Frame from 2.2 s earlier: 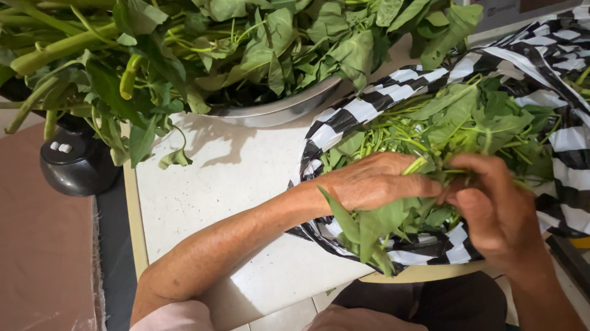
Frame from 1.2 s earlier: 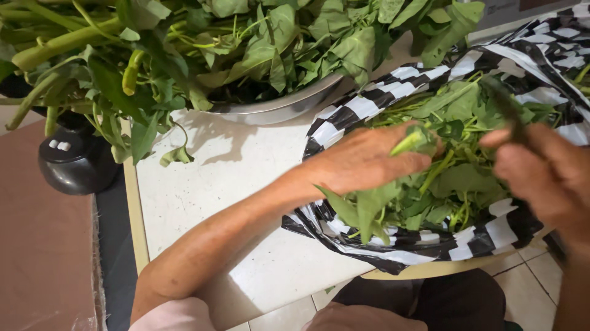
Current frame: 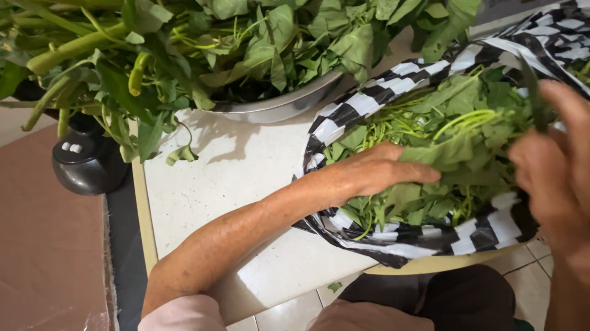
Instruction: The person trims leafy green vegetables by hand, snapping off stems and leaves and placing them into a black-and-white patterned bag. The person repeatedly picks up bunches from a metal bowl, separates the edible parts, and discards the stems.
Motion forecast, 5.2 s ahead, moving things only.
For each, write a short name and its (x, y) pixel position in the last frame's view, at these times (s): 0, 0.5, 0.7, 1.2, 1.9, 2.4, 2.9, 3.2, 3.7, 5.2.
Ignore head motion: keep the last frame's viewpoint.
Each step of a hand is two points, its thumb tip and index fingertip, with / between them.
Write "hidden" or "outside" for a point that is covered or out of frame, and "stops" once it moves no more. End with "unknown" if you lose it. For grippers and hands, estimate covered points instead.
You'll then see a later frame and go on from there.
small knife with wooden handle: (537, 103) (433, 196) (431, 185) (505, 109) (486, 158) (482, 177) (484, 180) (505, 175) outside (468, 159)
leafy water spinach sprig: (442, 152) (443, 176) (451, 182) (418, 175) hidden hidden hidden hidden hidden hidden
forked green stem piece: hidden hidden hidden hidden (449, 159) (449, 159) (449, 159) (449, 159) hidden (477, 123)
left hand: (441, 180)/(436, 177) (432, 214)/(454, 210) (435, 200)/(444, 197) (434, 147)/(424, 152) (384, 99)/(391, 92) (387, 205)/(406, 172) (407, 173)/(405, 163) (450, 162)/(442, 143) (459, 160)/(451, 149) (461, 127)/(473, 128)
right hand: (526, 140)/(530, 95) (450, 204)/(452, 158) (457, 191)/(463, 168) (508, 125)/(491, 148) (496, 173)/(492, 157) (486, 192)/(493, 182) (490, 200)/(500, 185) (510, 208)/(508, 189) (561, 223)/(565, 202) (486, 187)/(464, 166)

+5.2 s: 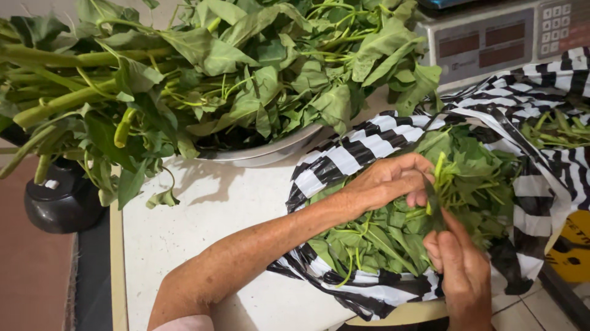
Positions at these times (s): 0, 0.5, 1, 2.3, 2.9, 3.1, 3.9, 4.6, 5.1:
small knife with wooden handle: (434, 207) (462, 217) (463, 217) (436, 215) (444, 216) (445, 214) (459, 230) (454, 221) (463, 223)
forked green stem piece: (437, 177) (431, 184) (427, 176) (429, 187) (445, 203) (449, 205) (453, 214) (450, 221) (459, 230)
left hand: (424, 179)/(435, 180) (427, 178)/(432, 186) (421, 168)/(420, 180) (423, 181)/(420, 189) (434, 198)/(439, 204) (436, 193)/(445, 195) (444, 193)/(445, 196) (438, 202)/(440, 208) (443, 210)/(452, 216)
right hand: (451, 234)/(431, 212) (477, 241)/(451, 214) (470, 245)/(459, 213) (444, 243)/(447, 217) (449, 244)/(452, 218) (452, 245)/(452, 219) (461, 253)/(459, 224) (459, 250)/(457, 224) (466, 251)/(463, 221)

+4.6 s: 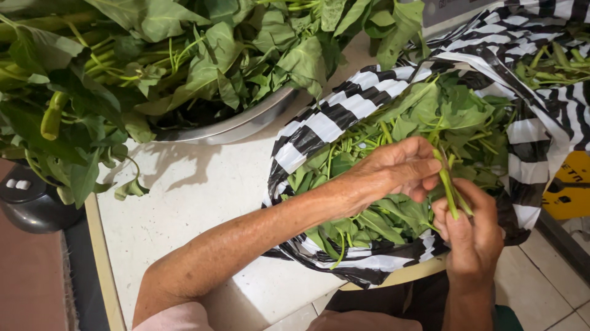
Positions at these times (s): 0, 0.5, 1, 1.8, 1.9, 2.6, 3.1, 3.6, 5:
small knife with wooden handle: (452, 182) (462, 184) (461, 177) (434, 137) (420, 132) (438, 121) (434, 112) (474, 146) (423, 134)
forked green stem piece: (447, 184) (458, 193) (457, 196) (455, 159) (444, 149) (444, 165) (404, 185) hidden hidden
thick green stem piece: hidden hidden hidden hidden hidden hidden hidden (398, 199) (391, 156)
left hand: (434, 164)/(437, 169) (440, 172)/(450, 177) (443, 178)/(446, 177) (441, 188)/(422, 178) (441, 181)/(430, 179) (435, 193)/(421, 212) (383, 187)/(389, 158) (354, 196)/(374, 194) (386, 168)/(382, 154)
right hand: (457, 214)/(456, 185) (465, 214)/(462, 182) (462, 213)/(464, 180) (450, 174)/(469, 145) (452, 175)/(461, 139) (464, 153)/(469, 119) (468, 143)/(449, 116) (499, 165)/(495, 146) (451, 164)/(435, 140)

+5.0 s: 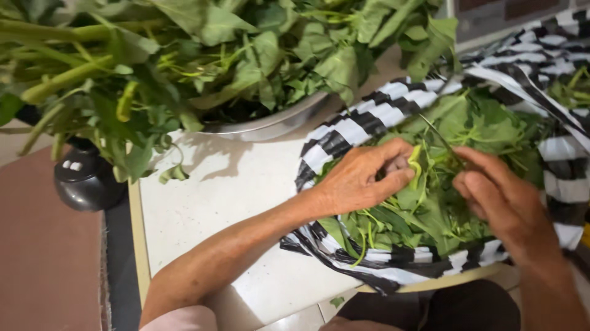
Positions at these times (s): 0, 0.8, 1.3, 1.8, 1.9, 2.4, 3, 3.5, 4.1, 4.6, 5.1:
small knife with wooden handle: (446, 147) (445, 193) (452, 198) (445, 233) (445, 235) (428, 230) (452, 228) (447, 214) (455, 205) (461, 188) (449, 207)
thick green stem piece: (415, 164) (426, 193) (431, 196) (454, 198) (451, 198) (440, 198) (446, 196) (444, 197) (446, 209) (432, 189) (427, 180)
left hand: (409, 174)/(406, 162) (415, 204)/(420, 189) (419, 204)/(426, 186) (438, 189)/(437, 210) (433, 188)/(446, 197) (432, 186)/(431, 204) (430, 193)/(435, 213) (429, 201)/(435, 196) (438, 208)/(436, 205) (431, 186)/(427, 188) (420, 175)/(418, 182)
right hand: (473, 177)/(459, 154) (474, 216)/(447, 184) (479, 223)/(459, 190) (462, 246)/(475, 215) (460, 247)/(472, 218) (446, 246)/(458, 218) (466, 255)/(471, 220) (458, 244)/(464, 214) (462, 241)/(466, 215) (474, 223)/(479, 185) (460, 243)/(453, 211)

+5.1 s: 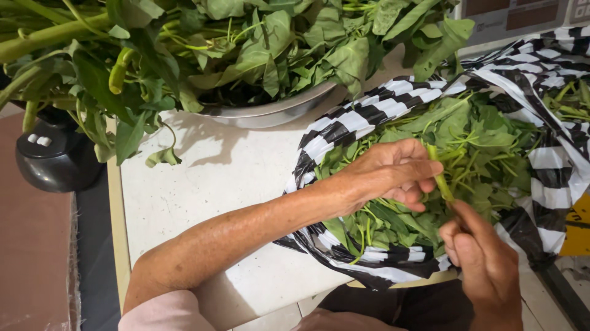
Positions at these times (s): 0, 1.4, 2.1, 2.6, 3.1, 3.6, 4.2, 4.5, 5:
small knife with wooden handle: (454, 202) (460, 189) (461, 208) (453, 204) (449, 200) (459, 188) (437, 165) (436, 164) (487, 123)
thick green stem piece: (440, 175) (446, 182) (458, 196) (452, 190) (449, 187) (473, 192) (456, 171) (458, 170) (427, 153)
left hand: (434, 169)/(427, 176) (438, 181)/(437, 187) (441, 183)/(439, 202) (440, 173)/(430, 192) (445, 172)/(434, 188) (436, 185)/(441, 204) (433, 211)/(427, 202) (435, 201)/(425, 208) (393, 166)/(385, 162)
right hand: (464, 238)/(457, 207) (469, 227)/(461, 201) (467, 241)/(471, 203) (462, 232)/(462, 200) (455, 225)/(462, 195) (465, 219)/(482, 191) (449, 195)/(469, 169) (457, 191)/(468, 167) (502, 170)/(505, 142)

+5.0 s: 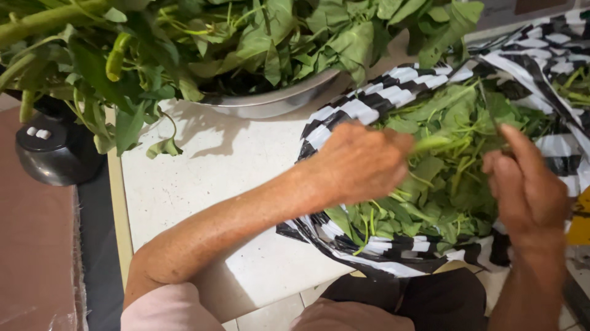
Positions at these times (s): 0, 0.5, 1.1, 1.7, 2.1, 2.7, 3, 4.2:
small knife with wooden handle: (490, 115) (479, 116) (495, 122) (486, 127) (483, 129) (484, 130) (481, 130) (515, 134)
thick green stem piece: (428, 145) (383, 133) (381, 135) (378, 137) hidden hidden hidden hidden
long olive-green stem piece: hidden (468, 181) (468, 181) (468, 181) (468, 181) (468, 181) (468, 181) (500, 208)
left hand: (393, 159)/(385, 155) (362, 147)/(339, 146) (391, 153)/(388, 137) (386, 198)/(404, 194) (392, 136)/(416, 134) (395, 144)/(414, 131) (404, 152)/(402, 142) (446, 146)/(443, 132)
right hand: (504, 162)/(508, 134) (492, 157)/(495, 136) (501, 159)/(507, 141) (497, 160)/(503, 144) (493, 164)/(500, 145) (494, 163)/(501, 143) (491, 163)/(500, 143) (522, 173)/(519, 135)

